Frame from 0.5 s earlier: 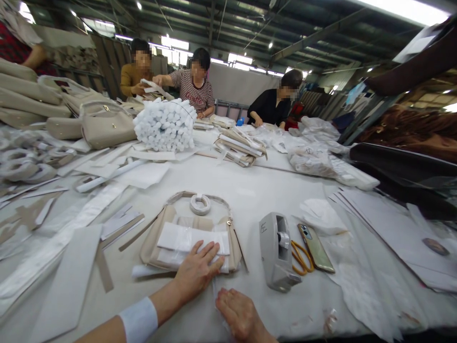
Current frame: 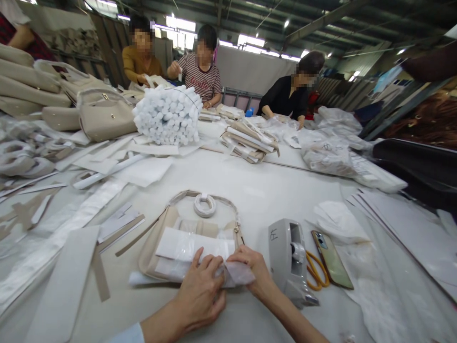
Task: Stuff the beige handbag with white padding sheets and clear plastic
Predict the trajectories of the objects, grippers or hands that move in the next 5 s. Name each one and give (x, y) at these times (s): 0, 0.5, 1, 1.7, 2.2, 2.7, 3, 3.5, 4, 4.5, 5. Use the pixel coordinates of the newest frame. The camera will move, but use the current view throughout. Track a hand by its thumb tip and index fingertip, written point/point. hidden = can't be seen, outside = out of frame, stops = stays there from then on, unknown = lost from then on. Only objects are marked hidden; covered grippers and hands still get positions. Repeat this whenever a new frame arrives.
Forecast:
clear plastic strip: (236, 272) (226, 247) (226, 236) (225, 233) (230, 246) (230, 248) (231, 249) (232, 250) (225, 241) (224, 236) (223, 237)
piece of clear tape: hidden hidden hidden hidden hidden (307, 288) (311, 282) (321, 333) (263, 269) (225, 227) (219, 230)
left hand: (227, 290)/(227, 277) (217, 263)/(221, 270) (240, 287)/(240, 253) (231, 270)/(230, 249) (236, 286)/(229, 253) (236, 288)/(229, 254) (236, 287)/(229, 255) (235, 287)/(230, 255) (237, 284)/(231, 251) (234, 269)/(230, 249) (232, 265)/(229, 248)
right hand: (231, 261)/(225, 264) (223, 243)/(224, 249) (227, 238)/(228, 245) (225, 223)/(226, 224) (322, 258)/(316, 259) (310, 285)/(303, 290) (317, 290)/(313, 300) (321, 326)/(317, 336) unknown

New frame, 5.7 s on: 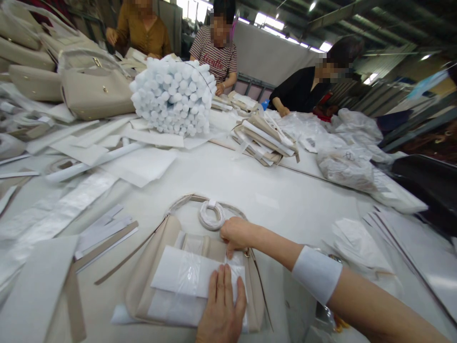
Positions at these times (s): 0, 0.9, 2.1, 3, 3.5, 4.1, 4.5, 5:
beige handbag: (196, 276) (196, 276) (207, 283) (208, 279) (210, 277) (211, 273) (211, 270) (207, 275)
clear plastic strip: (189, 275) (189, 275) (193, 296) (194, 294) (194, 292) (192, 287) (193, 275) (182, 306)
left hand: (244, 301)/(241, 279) (204, 321)/(210, 298) (170, 303)/(182, 269) (167, 301)/(182, 260) (177, 296)/(185, 253) (189, 268)/(189, 245) (180, 267)/(193, 242) (191, 264)/(192, 243)
right hand: (231, 257)/(231, 244) (225, 257)/(223, 249) (201, 303)/(202, 319) (199, 299)/(199, 307) (198, 299)/(203, 305) (196, 292)/(198, 300) (194, 270)/(196, 277) (197, 314)/(196, 316)

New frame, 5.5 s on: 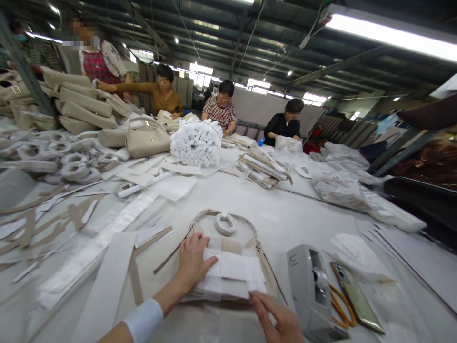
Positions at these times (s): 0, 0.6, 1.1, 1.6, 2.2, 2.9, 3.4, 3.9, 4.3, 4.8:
clear plastic strip: (213, 279) (210, 267) (212, 262) (205, 260) (200, 255) (204, 264) (205, 272) (210, 254) (222, 221) (212, 215)
left hand: (213, 255)/(210, 240) (199, 252)/(186, 235) (201, 258)/(183, 231) (197, 259)/(187, 234) (198, 259)/(186, 236) (193, 261)/(185, 239) (194, 260)/(184, 239) (195, 261)/(185, 239) (197, 257)/(176, 238) (196, 258)/(178, 236)
right hand: (252, 304)/(245, 296) (215, 231)/(214, 240) (209, 222)/(210, 237) (205, 216)/(201, 233) (206, 225)/(200, 229) (207, 260)/(197, 249) (208, 270)/(200, 249) (206, 253)/(201, 235) (219, 216)/(217, 215) (213, 204)/(210, 205)

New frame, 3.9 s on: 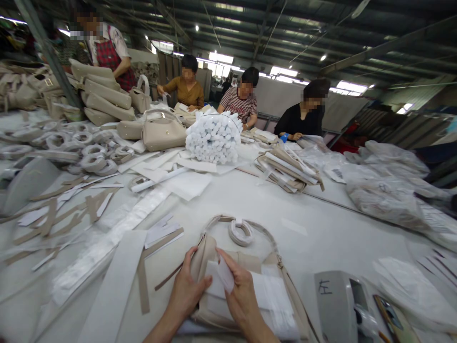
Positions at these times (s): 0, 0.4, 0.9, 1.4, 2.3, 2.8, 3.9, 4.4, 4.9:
clear plastic strip: (224, 276) (240, 235) (227, 223) (214, 291) (212, 301) (212, 292) (205, 309) (210, 284) (209, 286)
left hand: (206, 277)/(196, 247) (209, 273)/(187, 245) (208, 273)/(189, 243) (205, 273)/(186, 246) unknown
right hand: (220, 274)/(215, 250) (238, 229)/(234, 226) (229, 211)/(226, 211) (229, 314)/(208, 278) (202, 333)/(208, 285) (201, 335)/(206, 289) (213, 310)/(205, 313) (215, 251)/(217, 248) (206, 258)/(204, 248)

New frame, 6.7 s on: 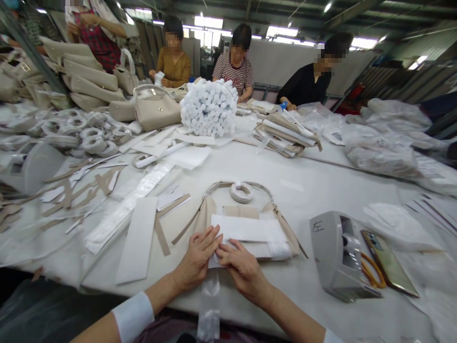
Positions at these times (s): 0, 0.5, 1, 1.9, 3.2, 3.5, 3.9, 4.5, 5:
clear plastic strip: (213, 267) (211, 270) (214, 275) (207, 296) (220, 261) (220, 237) (220, 225) stops
left hand: (206, 255)/(222, 237) (209, 254)/(222, 248) (203, 263)/(220, 255) (213, 263)/(220, 254) (213, 271)/(221, 254) (217, 245)/(215, 253) (216, 234)/(217, 244) (218, 231)/(219, 233) (229, 258)/(229, 230)
right hand: (225, 262)/(219, 267) (228, 268)/(219, 271) (222, 266)/(216, 261) (219, 306)/(207, 300) (228, 262)/(213, 265) (220, 228)/(221, 234) (223, 216)/(223, 222) (222, 214)/(221, 216) (224, 210)/(226, 214)

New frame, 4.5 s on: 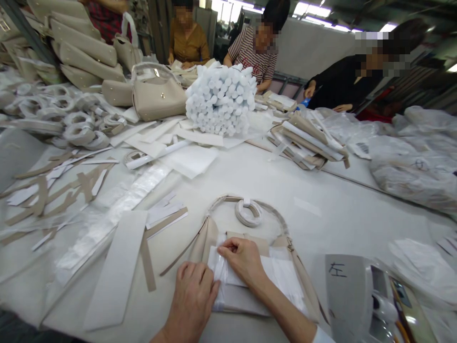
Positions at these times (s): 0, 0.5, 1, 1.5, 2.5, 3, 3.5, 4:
beige handbag: (254, 272) (254, 272) (254, 272) (254, 272) (253, 280) (254, 282) stops
clear plastic strip: (218, 262) (219, 255) (222, 254) (222, 263) (222, 281) (219, 285) (222, 288) (217, 285)
left hand: (215, 276)/(216, 278) (224, 304)/(229, 270) (225, 302)/(230, 271) (224, 301)/(231, 276) (213, 269)/(216, 247) (217, 262)/(230, 257) (209, 277)/(230, 271) outside/(225, 285)
right hand: (221, 246)/(220, 249) (225, 240)/(227, 245) (236, 226)/(230, 229) (257, 302)/(245, 293) (229, 261)/(227, 250) (220, 299)/(224, 278) (239, 285)/(233, 282) (226, 296)/(224, 281)

